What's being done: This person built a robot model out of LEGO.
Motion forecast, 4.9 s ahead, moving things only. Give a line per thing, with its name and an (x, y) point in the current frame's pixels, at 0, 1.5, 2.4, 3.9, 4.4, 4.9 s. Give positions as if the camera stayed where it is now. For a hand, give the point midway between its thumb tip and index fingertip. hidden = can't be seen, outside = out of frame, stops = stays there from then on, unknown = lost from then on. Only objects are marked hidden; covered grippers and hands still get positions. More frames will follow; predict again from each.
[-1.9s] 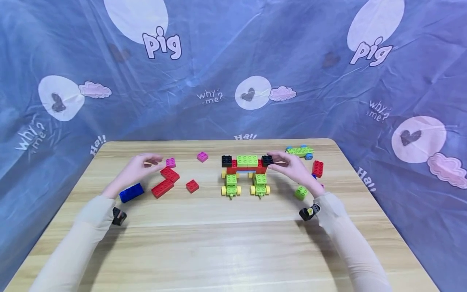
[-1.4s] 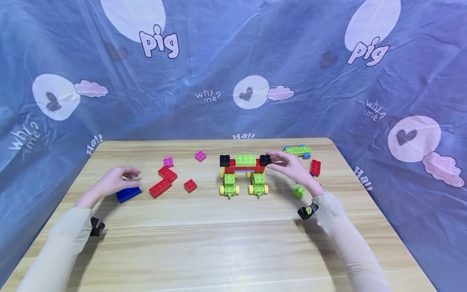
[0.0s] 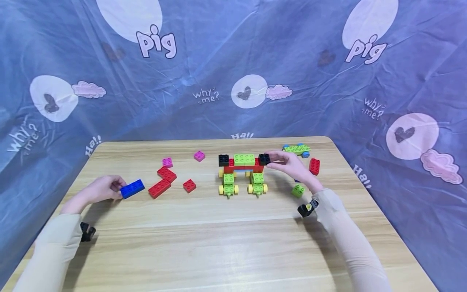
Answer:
long blue brick: (132, 189) (157, 162) (206, 145) (242, 153) (244, 154) (245, 154)
left hand: (124, 196) (151, 163) (202, 146) (239, 152) (242, 154) (243, 154)

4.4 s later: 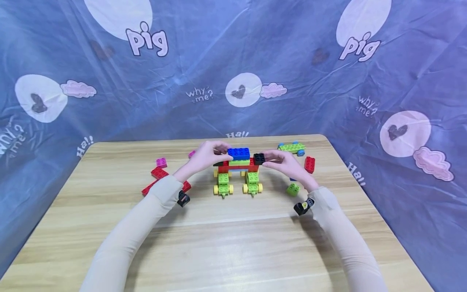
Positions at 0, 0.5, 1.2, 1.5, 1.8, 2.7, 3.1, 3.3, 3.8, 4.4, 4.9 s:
right hand: (267, 159) (267, 159) (268, 160) (267, 156) (263, 151) (251, 154) stops

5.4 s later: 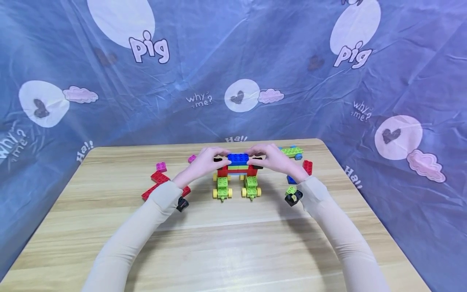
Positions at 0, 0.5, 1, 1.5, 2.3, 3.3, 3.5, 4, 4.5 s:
left hand: (235, 158) (234, 157) (224, 159) (220, 161) stops
right hand: (250, 159) (253, 158) (273, 158) (293, 170) (294, 178) stops

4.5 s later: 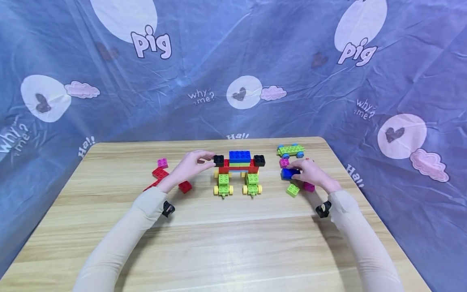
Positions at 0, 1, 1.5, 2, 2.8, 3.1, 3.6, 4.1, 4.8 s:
long blue brick: (291, 174) (281, 152) (268, 149) (257, 149) (246, 150) (243, 150) stops
right hand: (295, 173) (285, 153) (272, 148) (260, 149) (248, 151) (245, 152) (242, 152) (242, 152) (252, 151)

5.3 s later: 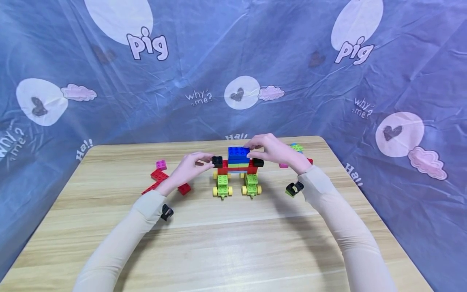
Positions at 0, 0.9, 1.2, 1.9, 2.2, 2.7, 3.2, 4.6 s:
left hand: (217, 161) (224, 154) (232, 151) stops

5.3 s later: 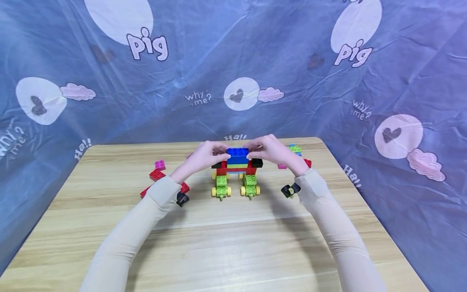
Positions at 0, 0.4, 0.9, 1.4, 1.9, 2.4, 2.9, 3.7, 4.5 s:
long red brick: (144, 192) (144, 192) (144, 192) (144, 192) (144, 192) (144, 192) (144, 192) (147, 191) (148, 181)
left hand: (234, 153) (234, 152) (234, 152) (226, 150) (203, 152) (182, 162) (158, 174) (153, 196) (151, 185)
right hand: (249, 152) (250, 152) (250, 153) (250, 152) (250, 152) (250, 152) (251, 152) (260, 155) (263, 161)

